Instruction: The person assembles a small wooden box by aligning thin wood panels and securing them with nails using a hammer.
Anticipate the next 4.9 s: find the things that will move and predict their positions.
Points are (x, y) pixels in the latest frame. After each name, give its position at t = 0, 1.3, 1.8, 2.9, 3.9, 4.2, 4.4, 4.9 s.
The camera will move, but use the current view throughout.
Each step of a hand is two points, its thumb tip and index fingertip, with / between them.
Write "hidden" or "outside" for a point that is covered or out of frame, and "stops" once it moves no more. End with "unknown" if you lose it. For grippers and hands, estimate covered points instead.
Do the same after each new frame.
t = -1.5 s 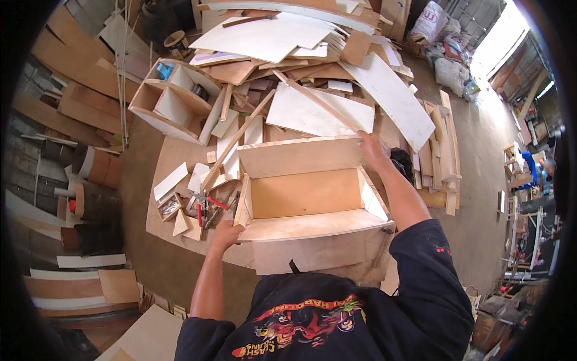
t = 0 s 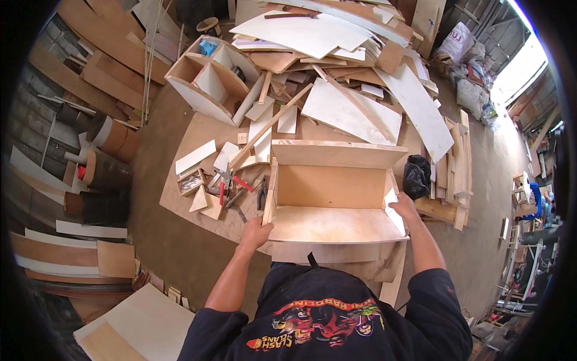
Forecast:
wooden box with white sides: (334, 194) (331, 200) (334, 202) (332, 211) (341, 185) (338, 186) (337, 190) (337, 198)
left hand: (271, 224)/(268, 222) (269, 228)/(266, 225) (271, 222)/(260, 217) (276, 178)/(266, 163) (273, 161)/(261, 137) (270, 175)/(257, 151) (268, 184)/(253, 159) (262, 203)/(254, 191)
right hand: (390, 205)/(397, 198) (383, 191)/(392, 187) (389, 194)/(393, 189) (385, 198)/(390, 189) (416, 170)/(404, 167) (416, 178)/(399, 177) (418, 193)/(399, 190) (405, 205)/(400, 197)

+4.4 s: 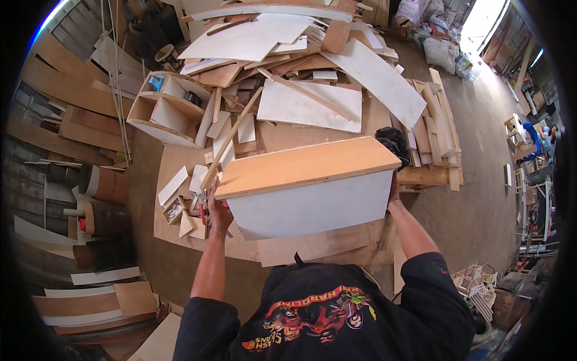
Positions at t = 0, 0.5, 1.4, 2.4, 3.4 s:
wooden box with white sides: (308, 185) (311, 192) (316, 211) (334, 199) (323, 193)
left hand: (240, 195)/(220, 176) (238, 215)/(230, 205) (231, 237)/(234, 232) (254, 168)/(263, 161) (285, 125)/(294, 123)
right hand: (399, 167)/(379, 169) (389, 183)/(382, 175) (399, 187)/(390, 179) (398, 239)/(412, 223) (340, 269)/(364, 261)

